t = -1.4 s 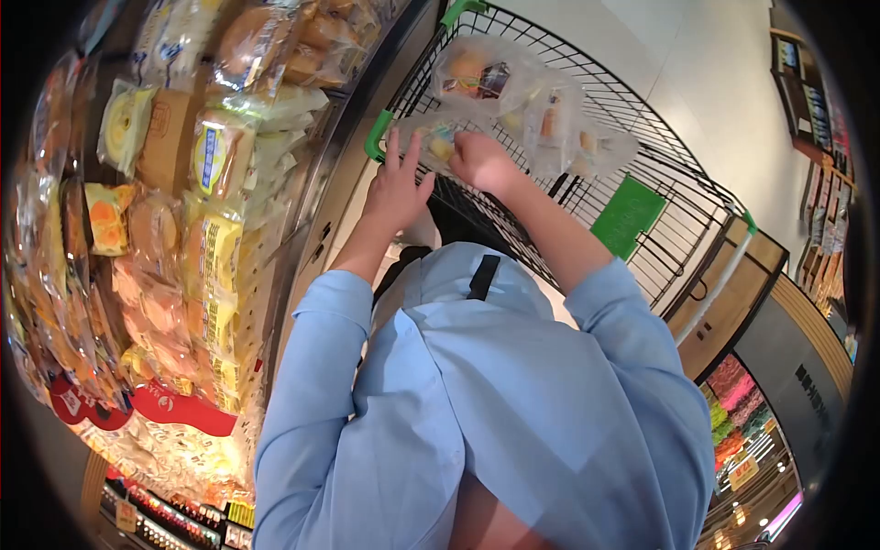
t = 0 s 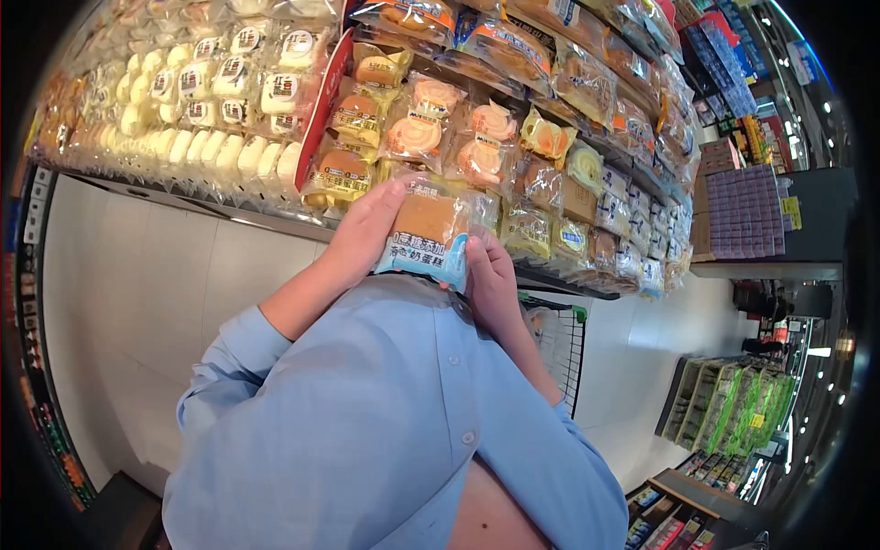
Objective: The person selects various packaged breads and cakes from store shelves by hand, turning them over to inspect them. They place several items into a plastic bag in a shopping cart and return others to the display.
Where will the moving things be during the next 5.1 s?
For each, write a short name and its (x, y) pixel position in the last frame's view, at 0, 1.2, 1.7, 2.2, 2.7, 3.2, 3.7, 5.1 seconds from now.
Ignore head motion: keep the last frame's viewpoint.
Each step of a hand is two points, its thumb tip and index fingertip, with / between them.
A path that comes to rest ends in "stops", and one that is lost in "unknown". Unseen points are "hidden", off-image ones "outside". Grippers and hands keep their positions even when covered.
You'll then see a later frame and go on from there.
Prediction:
brown cake in clear and light-blue wrapper: (428, 231) (467, 264) (492, 213) (496, 230) (486, 257) (471, 255) (480, 263) (472, 288)
left hand: (398, 183)/(424, 179) (446, 292)/(457, 249) (461, 267)/(480, 198) (460, 243)/(473, 175) (452, 240)/(458, 250) (438, 234)/(448, 225) (450, 246)/(459, 234) (456, 242)/(464, 242)
right hand: (473, 239)/(452, 238) (518, 267)/(501, 247) (477, 255)/(489, 199) (537, 237)/(492, 205) (539, 253)/(489, 236) (527, 246)/(478, 241) (533, 253)/(482, 252) (519, 273)/(480, 268)

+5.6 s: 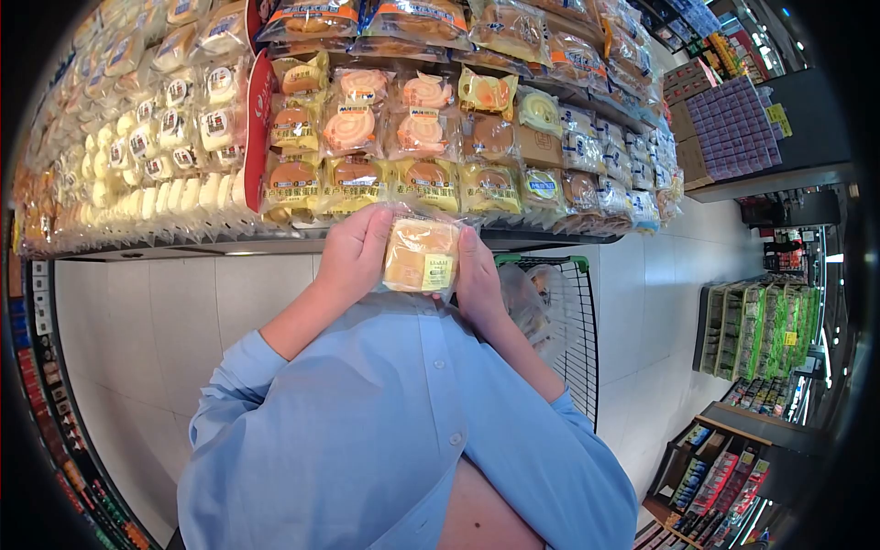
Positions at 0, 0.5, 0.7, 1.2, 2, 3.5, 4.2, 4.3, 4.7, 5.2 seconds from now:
brown cake in clear and light-blue wrapper: (421, 254) (473, 254) (482, 249) (464, 254) (514, 241) (546, 160) stops
translucent plastic bag: hidden hidden hidden hidden hidden (521, 302) (486, 296) (478, 298) (465, 305) (477, 296)
left hand: (387, 213)/(402, 212) (436, 242)/(449, 207) (417, 214)/(425, 189) (433, 214)/(431, 227) (518, 249)/(514, 227) (581, 252)/(603, 238) (490, 292)/(510, 292) stops
right hand: (469, 228)/(434, 219) (517, 220)/(441, 210) (522, 224)/(452, 207) (551, 246)/(486, 232) (563, 243)/(543, 245) (531, 322)/(521, 322) (492, 298)/(488, 302) (485, 295)/(483, 298) (488, 294)/(492, 293) (493, 295)/(495, 294)

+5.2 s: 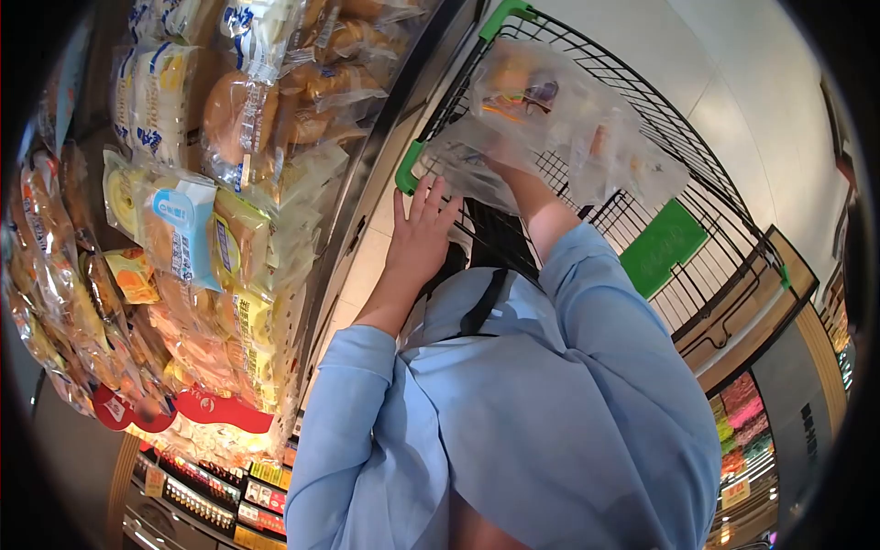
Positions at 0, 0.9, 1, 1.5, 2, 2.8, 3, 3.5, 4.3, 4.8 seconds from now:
white bread in clear wrapper with blue print: hidden hidden hidden hidden (493, 247) (276, 446) (284, 457) (295, 457) (303, 472) (308, 469)
translucent plastic bag: (470, 165) (514, 203) (510, 237) (524, 218) (483, 236) (346, 482) stops
left hand: (440, 228)/(456, 197) (465, 301)/(488, 276) (460, 291)/(473, 262) (487, 266)/(473, 247) (437, 238)/(434, 196) (279, 465)/(263, 447) (288, 468)/(276, 455) (293, 469)/(284, 455) (301, 479)/(291, 467) (305, 476)/(297, 464)
right hand: (483, 144)/(486, 135) (480, 219)/(486, 196) (487, 237)/(497, 215) (538, 210)/(533, 193) (524, 271)/(532, 259) (291, 462)/(293, 454) (287, 474)/(291, 468) (300, 471)/(296, 462) (306, 488)/(291, 474) (310, 483)/(297, 472)

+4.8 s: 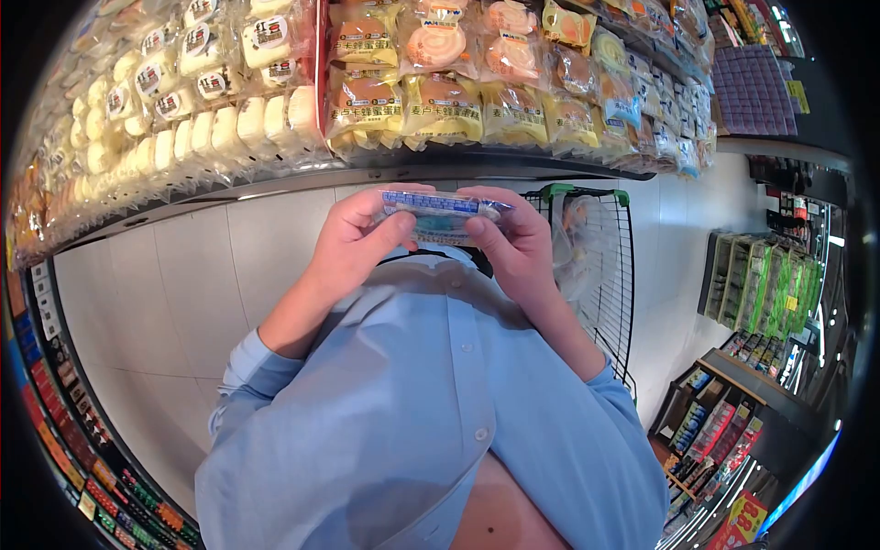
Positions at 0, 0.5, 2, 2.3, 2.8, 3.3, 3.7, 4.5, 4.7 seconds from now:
white bread in clear wrapper with blue print: (440, 216) (482, 216) (481, 206) (471, 207) (462, 210) (456, 210) (449, 212) (471, 206) (492, 194)
left hand: (410, 218)/(428, 193) (457, 215)/(470, 191) (457, 207)/(470, 184) (448, 208)/(461, 185) (437, 208)/(452, 188) (431, 209)/(446, 186) (424, 210)/(440, 187) (458, 206)/(463, 178) (479, 191)/(484, 170)
right hand: (471, 225)/(464, 194) (511, 223)/(504, 196) (512, 210)/(501, 189) (503, 211)/(490, 191) (492, 213)/(480, 194) (484, 212)/(473, 191) (463, 226)/(462, 194) (487, 216)/(486, 192) (510, 211)/(505, 189)

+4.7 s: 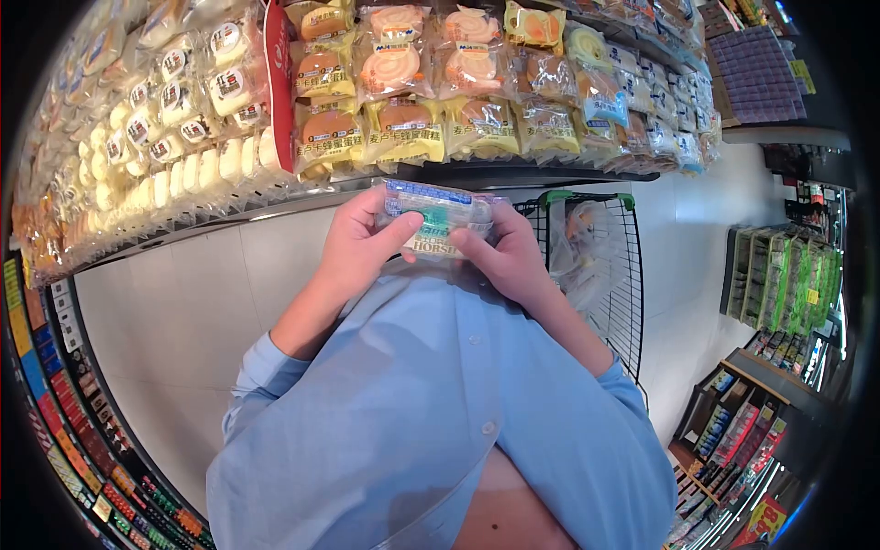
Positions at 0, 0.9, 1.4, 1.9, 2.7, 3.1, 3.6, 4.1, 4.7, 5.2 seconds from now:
white bread in clear wrapper with blue print: (436, 220) (567, 169) (552, 172) (564, 148) (644, 133) stops
black wire shopping cart with green trim: (598, 278) (598, 278) (598, 278) (598, 278) (598, 278) (598, 278) (598, 278) (598, 278) (598, 278) (581, 314)
left hand: (419, 219)/(426, 197) (550, 224)/(582, 198) (556, 129)/(552, 125) (567, 158)/(563, 159) (646, 147)/(636, 146) (650, 169)/(665, 156) (640, 178)/(662, 155) (647, 167)/(663, 142) (642, 209)/(656, 199) (562, 207)/(568, 196)
right hand: (456, 236)/(453, 212) (591, 160)/(557, 152) (607, 161)/(573, 157) (614, 151)/(595, 137) (671, 144)/(668, 139) (663, 141)/(665, 135) (667, 150)/(676, 137) (667, 151)/(672, 139) (652, 197)/(648, 190) (538, 267)/(536, 271)

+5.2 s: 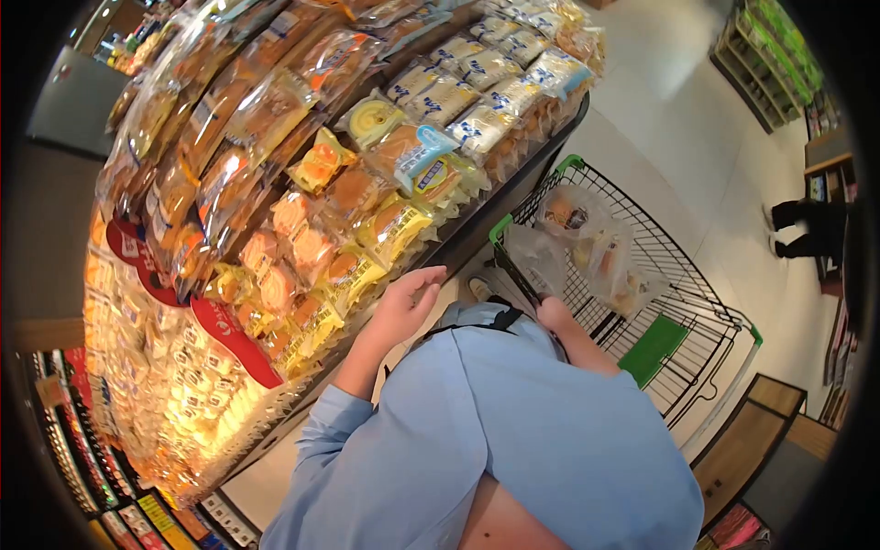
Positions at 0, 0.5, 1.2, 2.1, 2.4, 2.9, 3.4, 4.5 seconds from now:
black wire shopping cart with green trim: (619, 296) (611, 318) (619, 349) (589, 377) (566, 401) (525, 417) (489, 427) (428, 468)
left hand: (437, 289)/(442, 271) (392, 401)/(391, 396) (437, 446)/(432, 438) (439, 505)/(433, 497) (441, 535)/(440, 531) (443, 548)/(446, 547) (397, 537)/(395, 533) (367, 549)/(369, 547)
right hand: (532, 299)/(538, 301) (523, 335)/(533, 331) (545, 401)/(546, 383) (534, 429)/(539, 424) (522, 438)/(527, 430) (493, 448)/(506, 443) (460, 471)/(465, 468) (402, 480)/(409, 481)

